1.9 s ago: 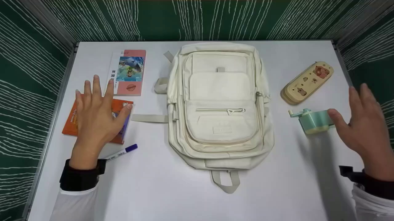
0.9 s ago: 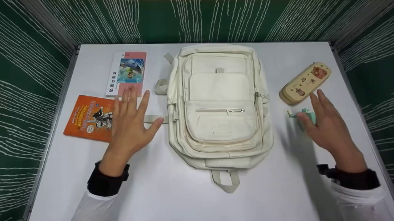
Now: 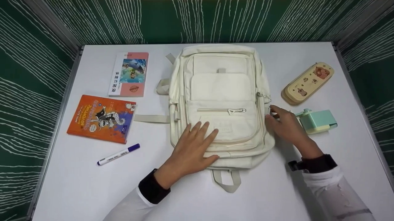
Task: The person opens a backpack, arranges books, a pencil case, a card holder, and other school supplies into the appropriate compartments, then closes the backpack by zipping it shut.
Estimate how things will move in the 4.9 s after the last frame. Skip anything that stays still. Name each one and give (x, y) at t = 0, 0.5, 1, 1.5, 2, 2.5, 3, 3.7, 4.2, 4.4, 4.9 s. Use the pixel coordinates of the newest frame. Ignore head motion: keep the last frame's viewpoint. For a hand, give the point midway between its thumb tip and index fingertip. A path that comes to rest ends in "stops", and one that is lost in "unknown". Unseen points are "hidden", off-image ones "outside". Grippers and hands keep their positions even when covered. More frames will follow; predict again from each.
left hand: (225, 141) (223, 150) (216, 150) (207, 148) (195, 144) (189, 139) (184, 135) (180, 128) (177, 123) (177, 120) (176, 112)
right hand: (275, 109) (275, 112) (275, 118) (272, 126) (265, 140) (258, 148) (256, 154) (246, 159) (240, 163) (238, 165) (228, 166)

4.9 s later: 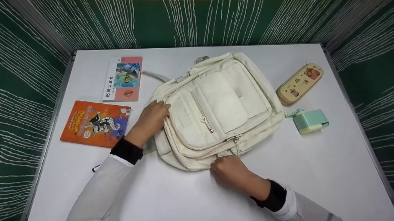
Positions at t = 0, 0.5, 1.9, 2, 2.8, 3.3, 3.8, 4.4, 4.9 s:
left hand: (172, 115) (174, 105) (172, 99) (172, 101) (215, 159) (219, 163) (217, 166) (222, 161) (220, 161)
right hand: (225, 167) (218, 168) (208, 165) (214, 162) (241, 147) (241, 150) (240, 144) stops

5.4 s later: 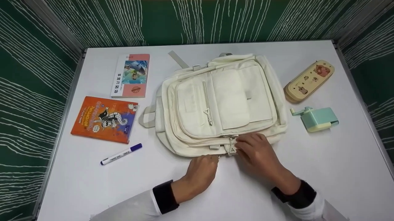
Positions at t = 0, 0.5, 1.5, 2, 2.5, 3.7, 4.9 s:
left hand: (222, 162) (216, 164) (198, 169) (191, 168) (178, 159) (169, 144) (173, 154)
right hand: (245, 146) (247, 149) (255, 147) (263, 144) (264, 143) (263, 144) (200, 149)

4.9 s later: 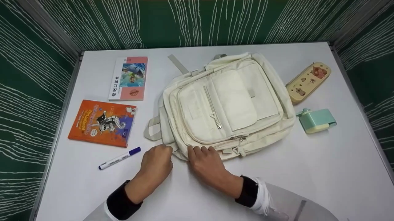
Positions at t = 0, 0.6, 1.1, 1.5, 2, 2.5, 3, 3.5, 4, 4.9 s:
cream backpack: (227, 107) (227, 110) (225, 113) (222, 115) (217, 116) (213, 115) (215, 115) (216, 114) (216, 114) (218, 112)
left hand: (173, 157) (178, 158) (183, 163) (176, 161) (172, 158) (172, 157) (162, 155) (159, 144) (157, 134) (161, 120)
right hand: (200, 152) (214, 164) (223, 170) (232, 173) (241, 174) (253, 165) (263, 158) (265, 155) stops

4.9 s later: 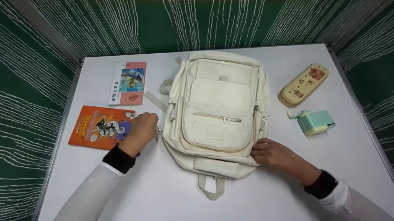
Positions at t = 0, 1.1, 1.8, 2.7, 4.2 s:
left hand: (160, 124) (160, 131) (164, 119) (165, 115) (135, 125)
right hand: (262, 156) (215, 159) (218, 167) (222, 167) (242, 153)

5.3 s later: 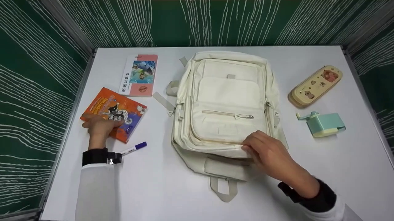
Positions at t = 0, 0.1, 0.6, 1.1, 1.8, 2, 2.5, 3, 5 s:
orange book: (114, 114) (115, 114) (115, 113) (117, 110) (119, 113) (122, 117) (141, 129) (163, 146) hidden
pink and white book: (139, 76) (139, 76) (139, 76) (145, 71) (146, 70) (148, 70) stops
left hand: (110, 117) (109, 117) (114, 118) (124, 120) (116, 120) (117, 123) (133, 130) (151, 142) unknown
right hand: (250, 145) (250, 145) (251, 145) (251, 143) (257, 137) (261, 131) (264, 119) (266, 115) (265, 129)

